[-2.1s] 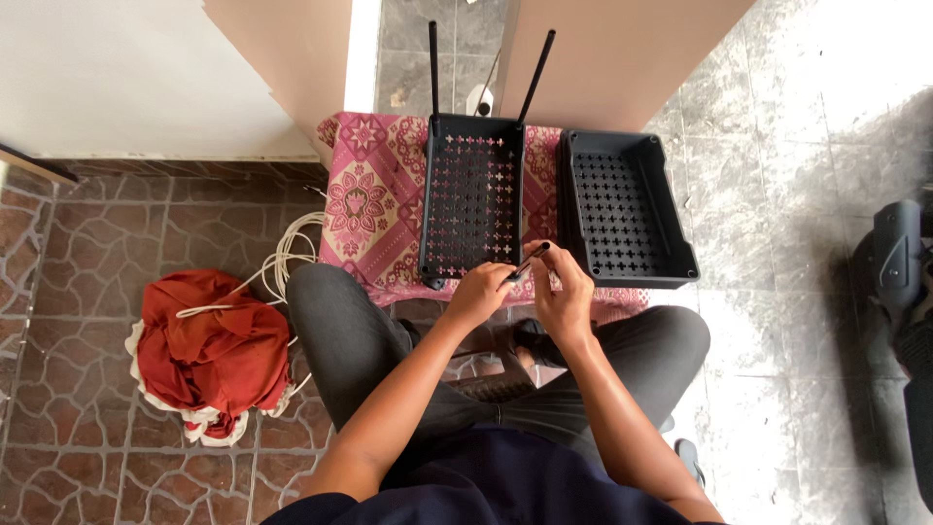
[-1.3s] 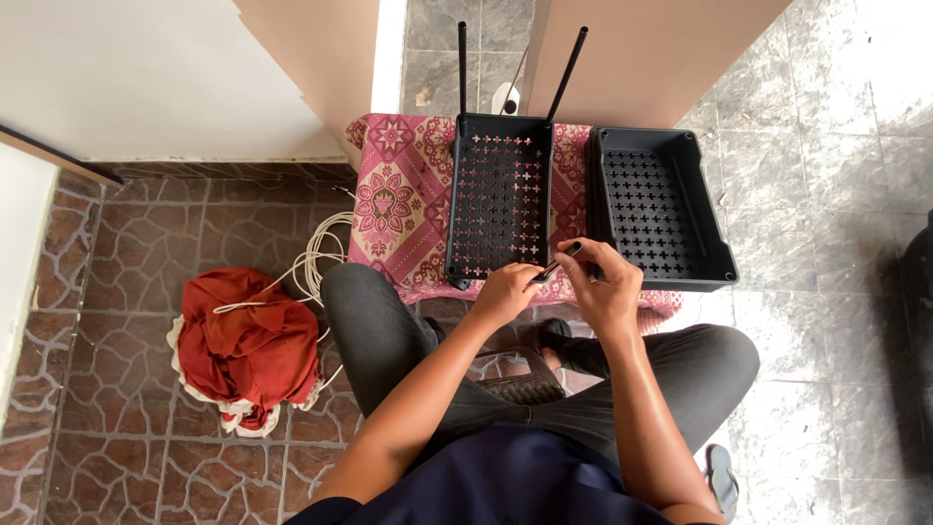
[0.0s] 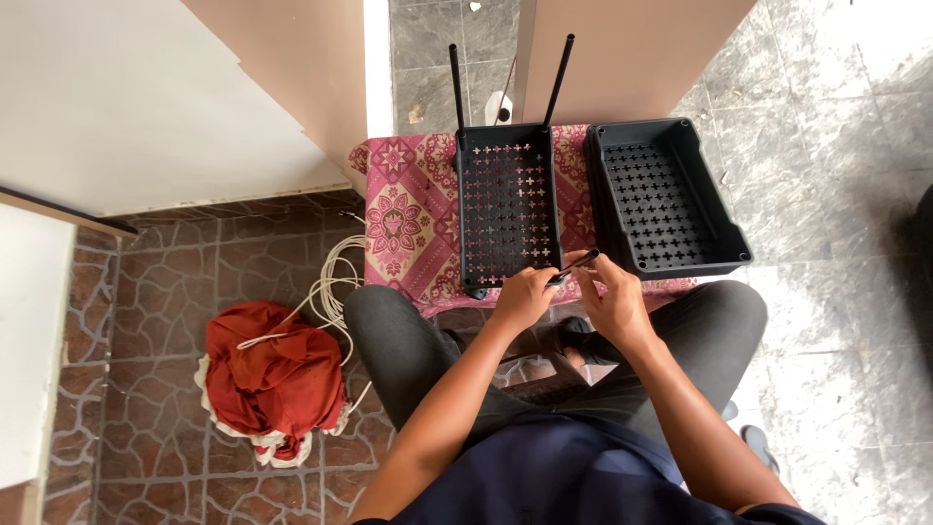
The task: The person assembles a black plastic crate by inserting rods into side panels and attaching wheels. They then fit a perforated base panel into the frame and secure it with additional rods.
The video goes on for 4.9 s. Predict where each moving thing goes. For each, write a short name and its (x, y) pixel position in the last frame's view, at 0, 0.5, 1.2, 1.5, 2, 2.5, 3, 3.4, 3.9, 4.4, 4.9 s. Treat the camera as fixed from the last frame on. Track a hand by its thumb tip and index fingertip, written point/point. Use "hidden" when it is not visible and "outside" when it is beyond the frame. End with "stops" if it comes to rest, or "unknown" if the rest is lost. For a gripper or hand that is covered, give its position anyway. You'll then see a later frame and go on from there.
black rod: (574, 265) (569, 262) (571, 264) (569, 263) (569, 261) (569, 258) (570, 255) (568, 254) (568, 250) (566, 242) (572, 251)
left hand: (555, 288)/(555, 272) (559, 282)/(552, 266) (561, 281)/(552, 267) (562, 281)/(550, 267) (561, 277)/(552, 265) (560, 277)/(549, 265) (560, 275)/(549, 263) (560, 274)/(548, 260) (560, 265)/(552, 256) (555, 261)/(548, 251) (573, 280)/(559, 275)
right hand: (577, 271)/(574, 256) (568, 273)/(580, 237) (574, 255)/(580, 244) (571, 252)/(583, 241) (576, 256)/(575, 238) (574, 256)/(574, 240) (568, 255)/(575, 237) (568, 246)/(578, 240) (572, 246)/(574, 232) (564, 246)/(571, 228) (598, 259)/(613, 227)

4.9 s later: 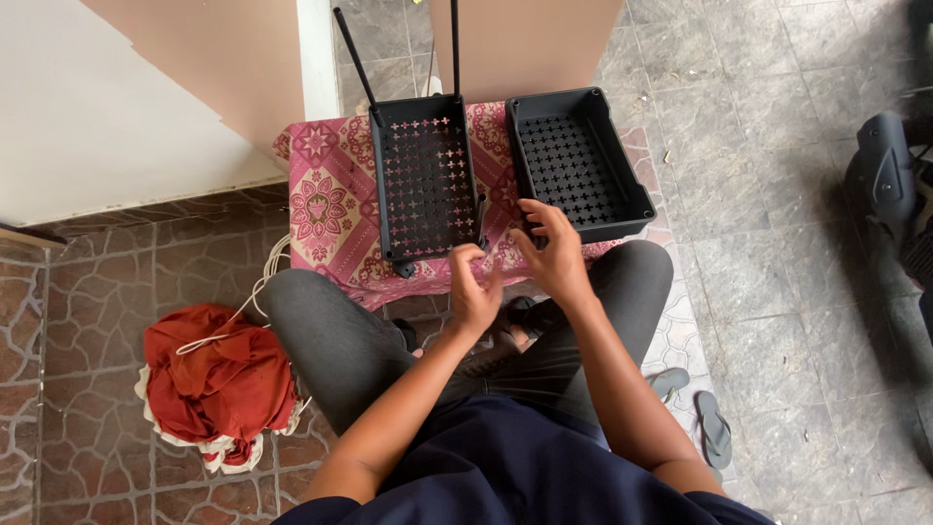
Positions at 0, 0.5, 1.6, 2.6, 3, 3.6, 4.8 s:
black perforated crate with wheels and posts: (426, 179) (426, 179) (426, 179) (426, 179) (426, 179) (445, 181) (447, 179)
black rod: (481, 219) (481, 219) (481, 219) (481, 219) (481, 219) (522, 219) (525, 216)
black rod: hidden hidden (587, 134) (579, 215) (499, 275) (482, 255) (443, 267)
left hand: (499, 257)/(484, 253) (583, 189)/(582, 180) (589, 142)/(586, 152) (498, 253)/(499, 243) (461, 312)/(451, 288) (449, 265)/(434, 261) (434, 250)/(425, 228)
right hand: (513, 232)/(523, 199) (593, 194)/(600, 177) (595, 190)/(599, 179) (667, 181)/(672, 160) (558, 222)/(530, 260) (515, 229)/(509, 234) (453, 306)/(446, 284)

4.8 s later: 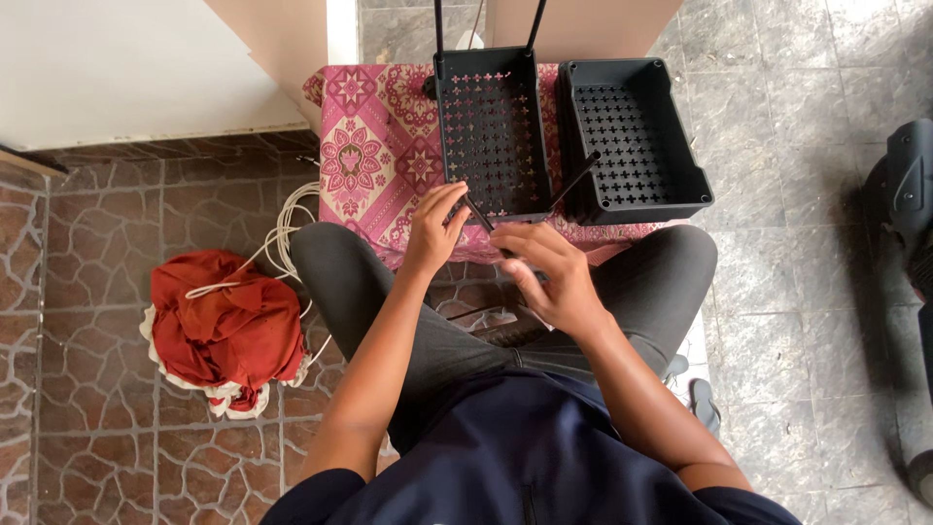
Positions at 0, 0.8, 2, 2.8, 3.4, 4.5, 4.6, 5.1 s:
black rod: (485, 225) (496, 227) (457, 201) stops
left hand: (468, 209)/(463, 185) (469, 223)/(458, 204) (467, 219)/(461, 212) (466, 216)/(461, 211) (463, 214)/(456, 209) (465, 208)/(461, 203) stops
right hand: (505, 263)/(500, 239) (524, 242)/(524, 234) (462, 193)/(454, 175) (455, 190)/(448, 168) (451, 194)/(446, 168) (456, 181)/(452, 163) (456, 183)/(455, 163) (455, 190)/(453, 164)

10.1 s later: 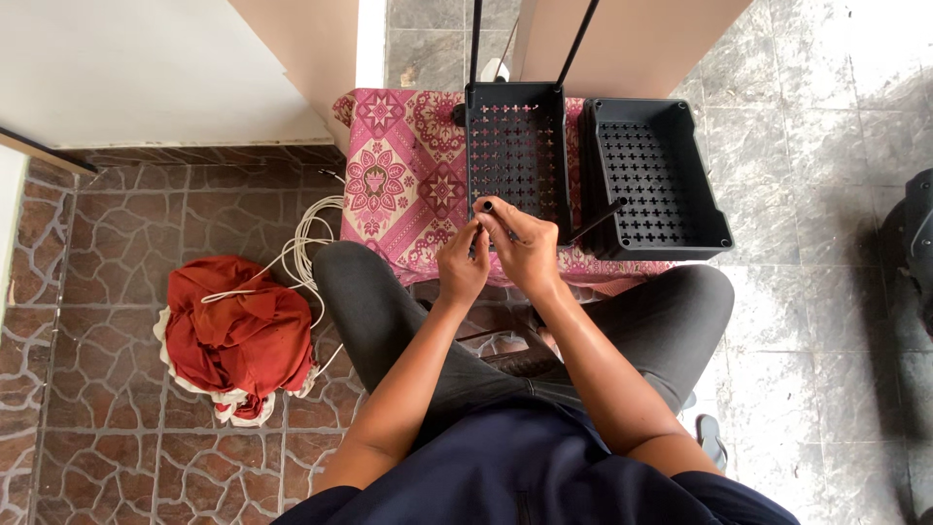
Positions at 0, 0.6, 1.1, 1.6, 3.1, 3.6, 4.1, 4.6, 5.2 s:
black perforated crate with wheels and posts: (516, 162) (514, 165) (423, 192) (394, 190) (437, 172) (436, 193) (434, 192) (425, 188) (431, 174)
black rod: (596, 220) (607, 199) (510, 149) (512, 187) (479, 258) (478, 268) (474, 272) (483, 269) (497, 264)
black rod: (480, 230) (486, 187) (599, 184) (558, 215) (556, 221) (566, 243) (565, 254) (560, 227) (574, 238)
left hand: (485, 229)/(481, 217) (475, 235)/(455, 216) (458, 256)/(412, 211) (423, 250)/(373, 181) (410, 208)/(414, 192) (405, 223)/(410, 222) (387, 125)/(398, 125) (394, 119)/(384, 107) (475, 226)/(458, 183)
right hand: (483, 216)/(485, 201) (503, 242)/(499, 232) (448, 212)/(448, 187) (414, 230)/(421, 161) (484, 228)/(479, 212) (452, 222)/(469, 190) (452, 230)/(461, 169) (435, 248)/(466, 172) (490, 269)/(496, 226)

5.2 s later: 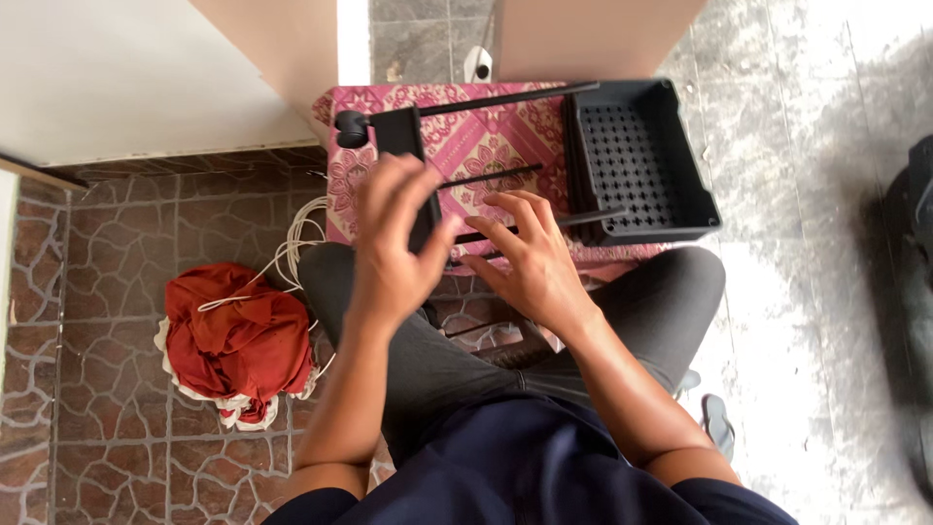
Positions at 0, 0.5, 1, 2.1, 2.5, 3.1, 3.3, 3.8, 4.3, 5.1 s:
black perforated crate with wheels and posts: (405, 168) (405, 168) (403, 160) (405, 125) (403, 121) (395, 112) (399, 108) (402, 118) stops
black rod: (478, 258) (478, 258) (490, 254) (487, 221) (488, 219) (488, 209) (492, 206) (506, 217) stops
black rod: (554, 223) (554, 223) (539, 227) (516, 186) (516, 180) (513, 156) stops
left hand: (452, 221)/(431, 179) (508, 240)/(515, 222) (474, 211)/(471, 188) (438, 198)/(441, 158) (440, 191)/(427, 172) (446, 174)/(432, 129) (446, 173)/(432, 117) (506, 210)/(500, 181) (499, 194)/(489, 156) (580, 246)/(573, 215)
right hand: (472, 264)/(474, 220) (535, 260)/(541, 223) (499, 269)/(494, 242) (498, 227)/(493, 213) (499, 224)/(493, 210) (496, 231)/(492, 201) (492, 234)/(497, 197) (556, 232)/(564, 195) (608, 249)/(615, 232) (632, 232)/(661, 207)

